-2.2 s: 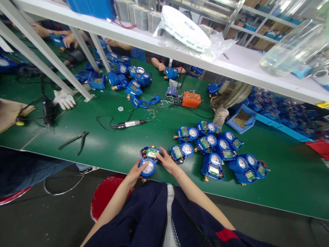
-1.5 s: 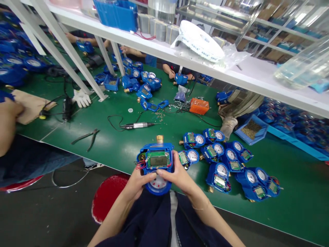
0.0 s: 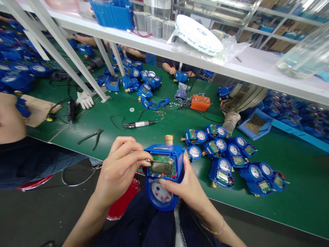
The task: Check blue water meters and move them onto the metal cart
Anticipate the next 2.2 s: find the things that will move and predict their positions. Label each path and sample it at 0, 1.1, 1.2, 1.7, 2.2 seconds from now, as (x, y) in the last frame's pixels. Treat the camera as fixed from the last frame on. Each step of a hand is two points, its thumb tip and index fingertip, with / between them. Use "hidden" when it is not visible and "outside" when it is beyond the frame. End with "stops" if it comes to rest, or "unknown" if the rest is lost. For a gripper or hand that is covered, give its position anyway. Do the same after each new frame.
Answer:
blue water meter: (162, 177) (158, 178) (159, 183) outside hidden
left hand: (146, 158)/(151, 159) (143, 161)/(151, 154) (141, 168)/(148, 157) outside unknown
right hand: (160, 181)/(173, 151) (159, 175)/(165, 154) (159, 181)/(165, 158) outside/(183, 245) unknown

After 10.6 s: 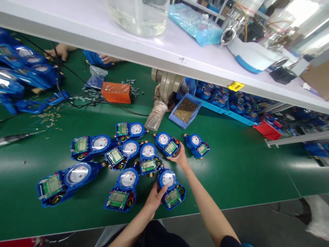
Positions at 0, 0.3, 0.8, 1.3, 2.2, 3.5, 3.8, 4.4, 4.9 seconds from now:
blue water meter: (198, 145) (198, 145) (198, 145) (205, 153) (231, 195) (226, 196) stops
blue water meter: (171, 188) (173, 178) (174, 173) stops
left hand: (166, 183)/(163, 179) (169, 175)/(166, 172) (170, 171)/(167, 169) (171, 183)/(162, 176) (221, 199)/(207, 188) stops

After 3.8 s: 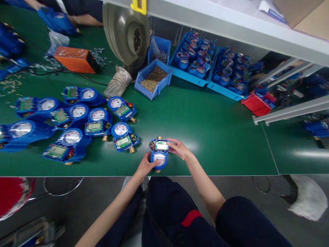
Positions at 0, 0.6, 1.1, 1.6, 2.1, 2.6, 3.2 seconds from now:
blue water meter: (160, 153) (160, 153) (160, 153) (160, 153) (160, 153) (160, 153) (155, 162)
left hand: (160, 159)/(154, 153) (160, 160)/(154, 152) (160, 160)/(154, 152) (160, 160)/(154, 152) (160, 160)/(154, 152) (160, 159)/(154, 152) (157, 167)/(153, 158)
right hand: (168, 143)/(166, 139) (168, 143)/(166, 139) (168, 143)/(166, 139) (168, 143)/(166, 139) (168, 143)/(166, 139) (169, 144)/(167, 139) (159, 163)/(160, 155)

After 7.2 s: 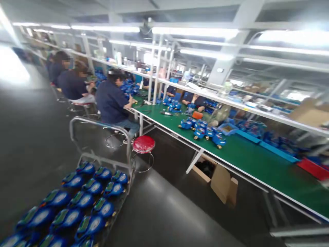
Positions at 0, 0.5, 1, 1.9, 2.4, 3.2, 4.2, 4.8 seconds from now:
blue water meter: (187, 124) (187, 124) (187, 124) (187, 124) (187, 123) (192, 127) (195, 126) (195, 126)

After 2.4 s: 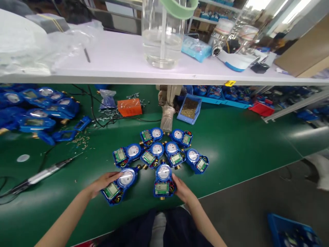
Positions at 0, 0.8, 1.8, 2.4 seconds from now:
blue water meter: (119, 185) (139, 190) (143, 186) (143, 186)
left hand: (122, 172)/(124, 173) (138, 180)/(140, 181) (131, 162)/(129, 154) (135, 159)/(132, 143)
right hand: (174, 174)/(167, 175) (171, 175)/(167, 179) (179, 180)/(177, 182) (177, 183)/(176, 183)

